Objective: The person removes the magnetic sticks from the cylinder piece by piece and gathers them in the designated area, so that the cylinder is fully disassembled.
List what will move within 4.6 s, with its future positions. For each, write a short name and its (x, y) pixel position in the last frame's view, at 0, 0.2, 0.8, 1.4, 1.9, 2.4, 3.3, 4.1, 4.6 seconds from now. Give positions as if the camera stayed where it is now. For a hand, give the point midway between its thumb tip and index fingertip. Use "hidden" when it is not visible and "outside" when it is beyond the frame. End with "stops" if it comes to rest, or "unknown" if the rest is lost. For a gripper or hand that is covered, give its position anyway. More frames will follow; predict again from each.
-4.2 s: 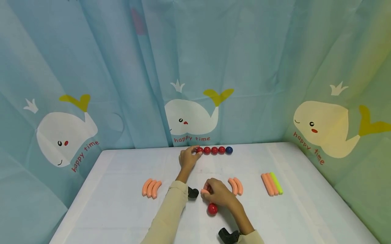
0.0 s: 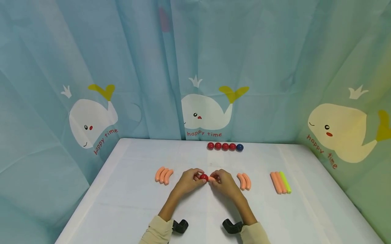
red magnetic ball: (204, 178) (204, 178) (204, 178) (204, 178) (202, 177) (199, 175) (200, 149) (203, 145) (203, 145)
left hand: (212, 177) (213, 178) (213, 178) (213, 178) (211, 177) (208, 175) (208, 149) (211, 145) (212, 145)

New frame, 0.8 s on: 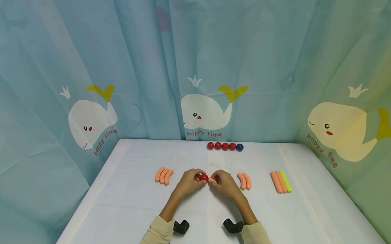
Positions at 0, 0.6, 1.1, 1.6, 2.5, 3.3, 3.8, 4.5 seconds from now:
red magnetic ball: (204, 178) (204, 178) (202, 177) (199, 175) (200, 149) (203, 145) stops
left hand: (213, 178) (213, 178) (211, 177) (208, 175) (208, 149) (211, 145) stops

